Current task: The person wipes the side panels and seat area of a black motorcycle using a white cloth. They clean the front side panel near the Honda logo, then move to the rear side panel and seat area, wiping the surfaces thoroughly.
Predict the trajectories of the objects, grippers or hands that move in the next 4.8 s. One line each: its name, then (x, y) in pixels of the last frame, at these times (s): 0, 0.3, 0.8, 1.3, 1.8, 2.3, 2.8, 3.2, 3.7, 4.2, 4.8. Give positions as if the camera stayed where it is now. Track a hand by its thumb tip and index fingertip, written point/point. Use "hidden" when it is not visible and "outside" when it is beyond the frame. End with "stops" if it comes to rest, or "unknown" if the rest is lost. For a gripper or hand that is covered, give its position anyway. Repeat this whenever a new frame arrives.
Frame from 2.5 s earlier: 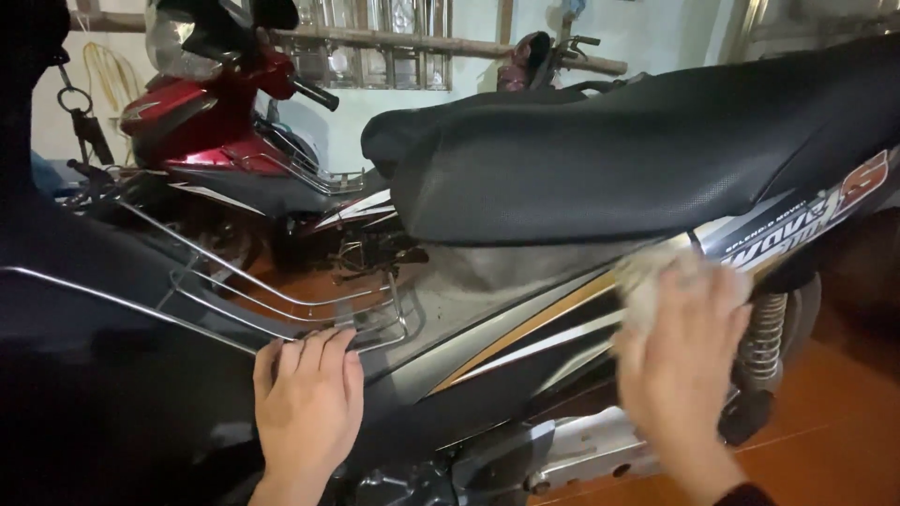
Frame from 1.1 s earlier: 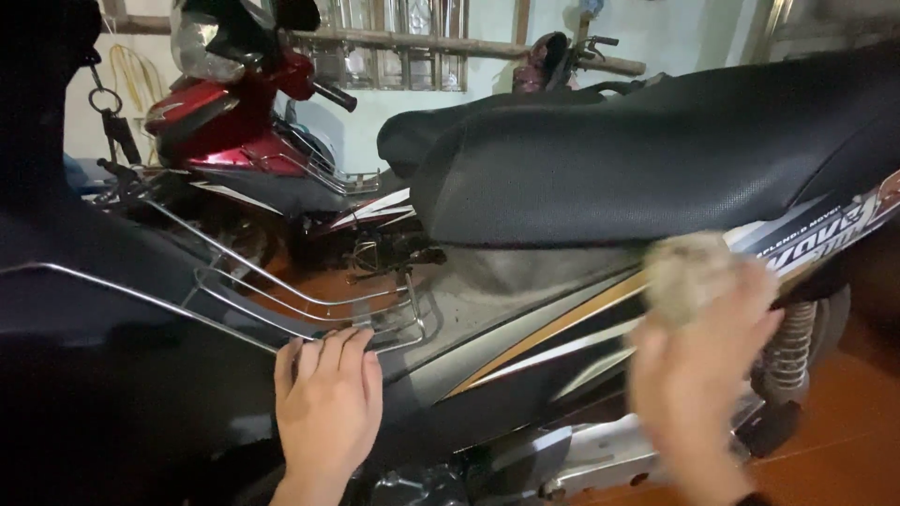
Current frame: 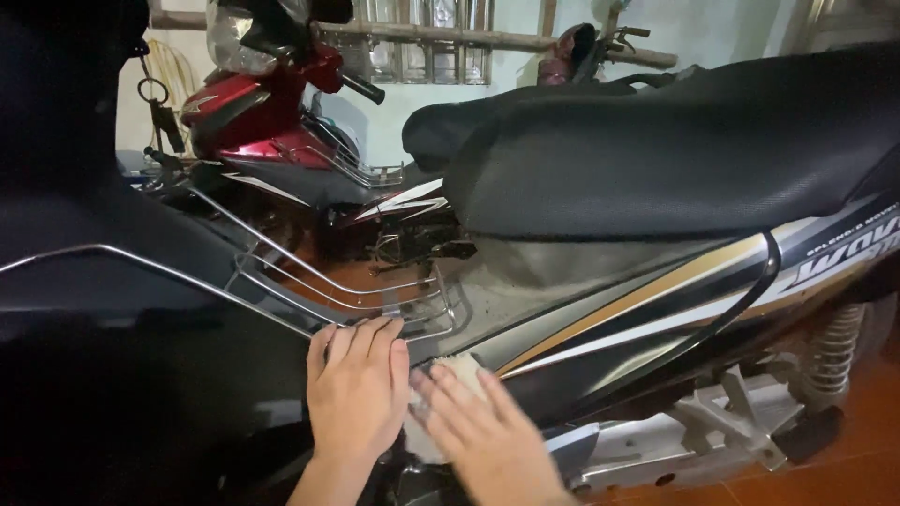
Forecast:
white cleaning cloth: (444, 401) (514, 362) (556, 360) (555, 380) (564, 371) (704, 334) (713, 316) (608, 348) (554, 354) (472, 396) (700, 313)
right hand: (428, 423)/(405, 376) (508, 407)/(503, 346) (567, 385)/(536, 351) (579, 406)/(542, 373) (588, 397)/(540, 366) (667, 375)/(692, 318) (668, 353)/(693, 283) (586, 376)/(598, 320) (555, 386)/(548, 332) (486, 433)/(459, 386) (672, 349)/(715, 296)

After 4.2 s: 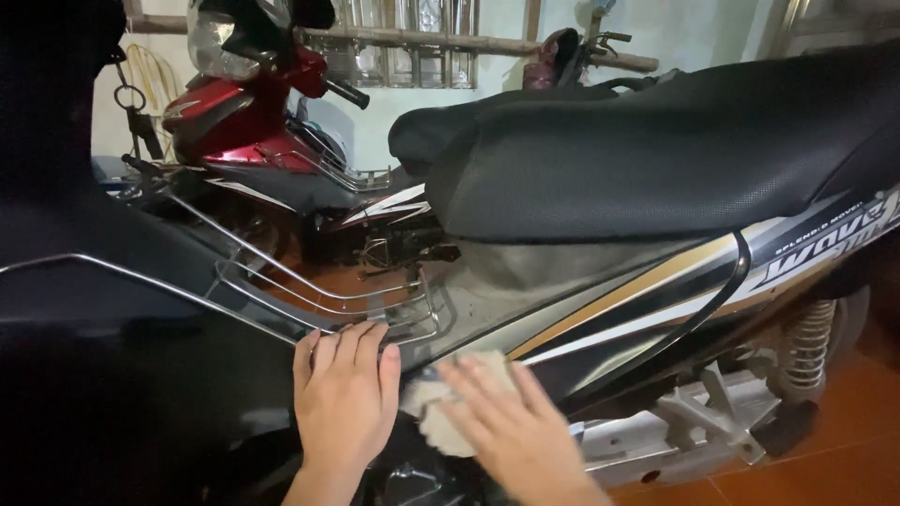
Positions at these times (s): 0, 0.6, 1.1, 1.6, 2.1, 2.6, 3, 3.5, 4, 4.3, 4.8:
white cleaning cloth: (458, 398) (678, 312) (678, 322) (588, 352) (561, 387) (501, 395) (479, 386) (524, 404) (488, 417) (464, 398) (430, 392)
left hand: (390, 347)/(382, 326) (395, 347)/(386, 328) (395, 346)/(386, 326) (397, 343)/(387, 325) (516, 374)/(489, 357) (467, 326)/(469, 334) (469, 318)/(477, 303) (530, 368)/(513, 294) (420, 353)/(434, 333) (406, 321)/(425, 310) (416, 303)/(438, 283)
right hand: (473, 434)/(446, 388) (652, 348)/(692, 295) (641, 357)/(682, 305) (590, 382)/(587, 325) (606, 376)/(581, 358) (537, 377)/(526, 345) (518, 410)/(543, 346) (557, 391)/(545, 371) (612, 358)/(596, 336) (589, 367)/(569, 356) (531, 398)/(515, 466)

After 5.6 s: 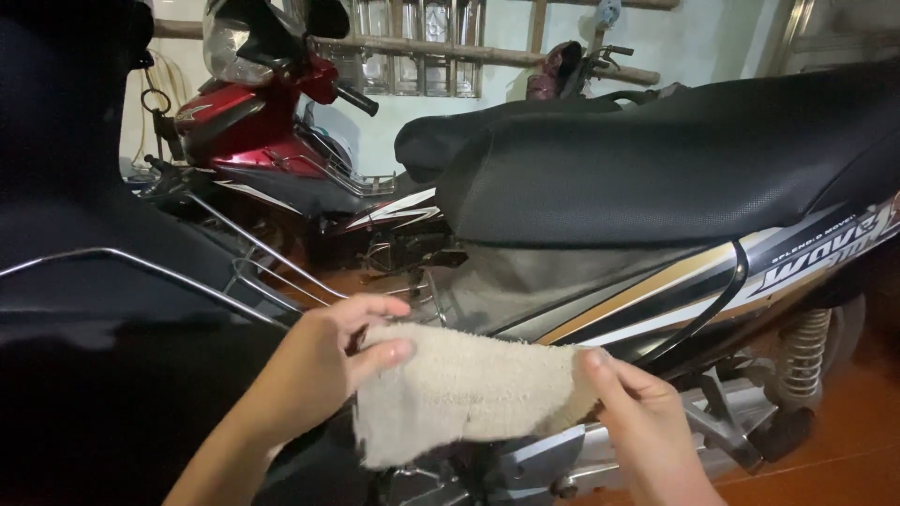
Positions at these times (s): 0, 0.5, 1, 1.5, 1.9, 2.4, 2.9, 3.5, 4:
white cleaning cloth: (471, 391) (498, 387) (505, 413) (520, 414) (529, 424) (459, 425) (470, 443) (514, 418) (509, 420)
left hand: (408, 351)/(413, 317) (415, 339)/(419, 348) (463, 349)/(463, 348) (435, 352)/(422, 369) (456, 351)/(442, 373) (481, 363)/(485, 366) (470, 362)/(465, 345) (476, 375)/(490, 370) (463, 382)/(470, 384)
right hand: (590, 357)/(567, 352) (595, 357)/(578, 341) (566, 378)/(585, 359) (605, 360)/(628, 351) (608, 366)/(624, 347) (527, 436)/(534, 347) (503, 444)/(477, 478) (558, 370)/(532, 364) (568, 411)/(564, 414)

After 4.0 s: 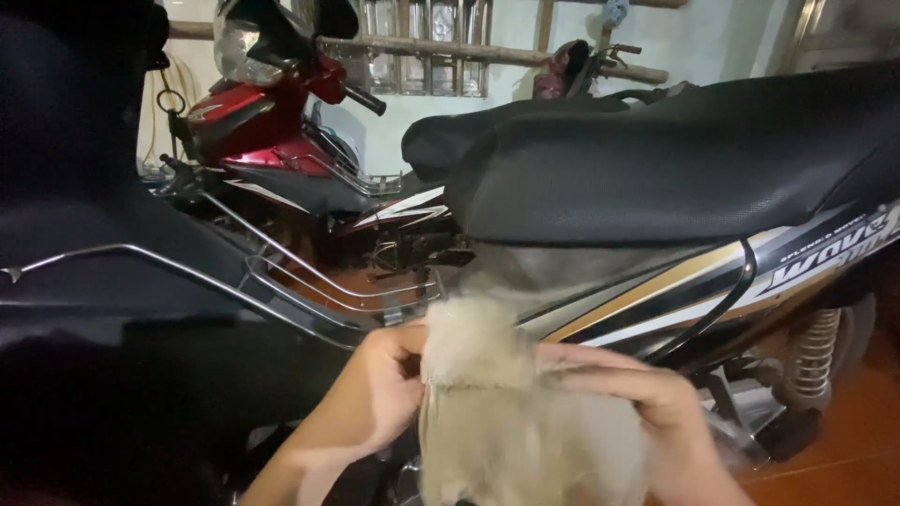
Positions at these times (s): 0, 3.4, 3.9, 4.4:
white cleaning cloth: (513, 415) (570, 362) (506, 323) (737, 318)
left hand: (468, 377)/(475, 379) (571, 358)/(568, 327) (518, 330)/(502, 296) (770, 351)/(778, 282)

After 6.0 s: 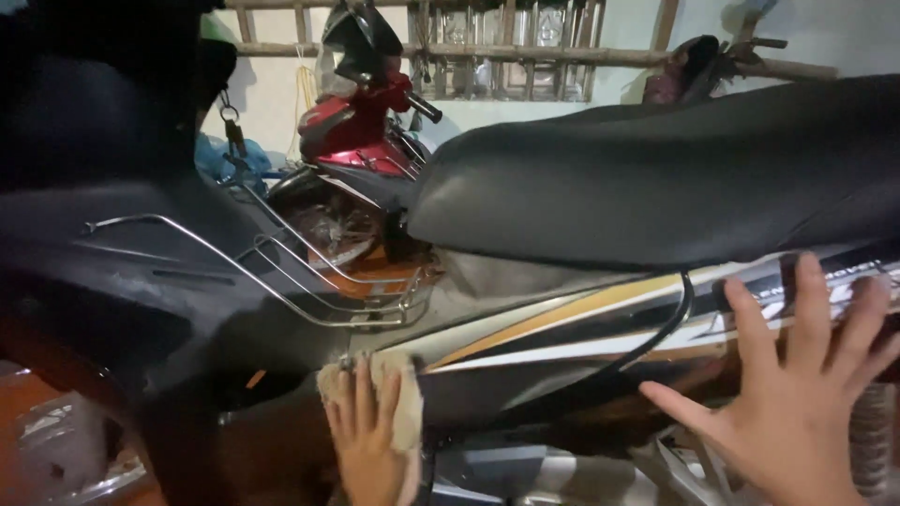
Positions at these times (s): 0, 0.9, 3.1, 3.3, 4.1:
white cleaning cloth: (377, 410) (610, 378) (412, 420) (500, 430) (475, 379)
left hand: (418, 424)/(402, 369) (614, 414)/(644, 352) (442, 407)/(399, 399) (514, 434)/(512, 418) (461, 361)/(468, 360)
right hand: (654, 400)/(733, 287) (662, 427)/(723, 293) (650, 432)/(722, 291) stops

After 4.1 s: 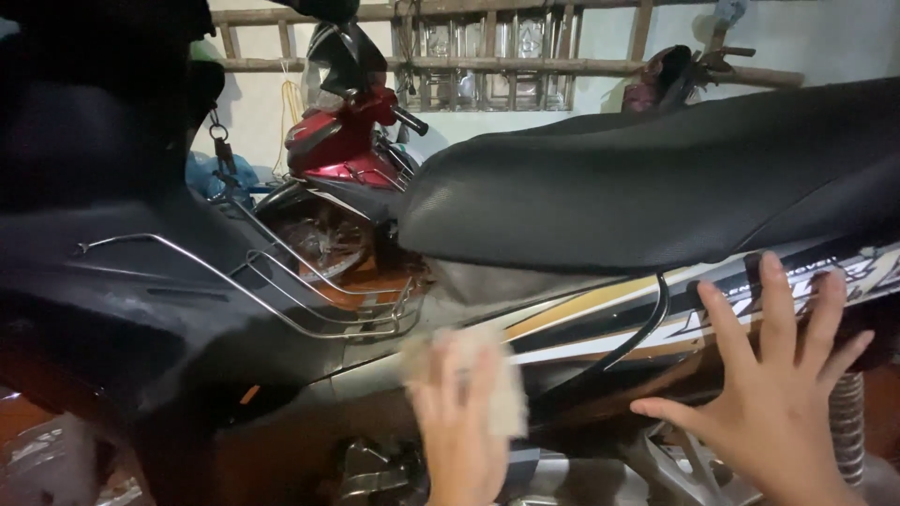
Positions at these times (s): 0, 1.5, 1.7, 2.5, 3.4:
white cleaning cloth: (470, 377) (454, 383) (527, 362) (601, 338) (605, 339)
left hand: (456, 359)/(462, 358) (472, 396)/(480, 353) (529, 357)/(533, 339) (614, 397)/(620, 312) (629, 365)/(628, 299)

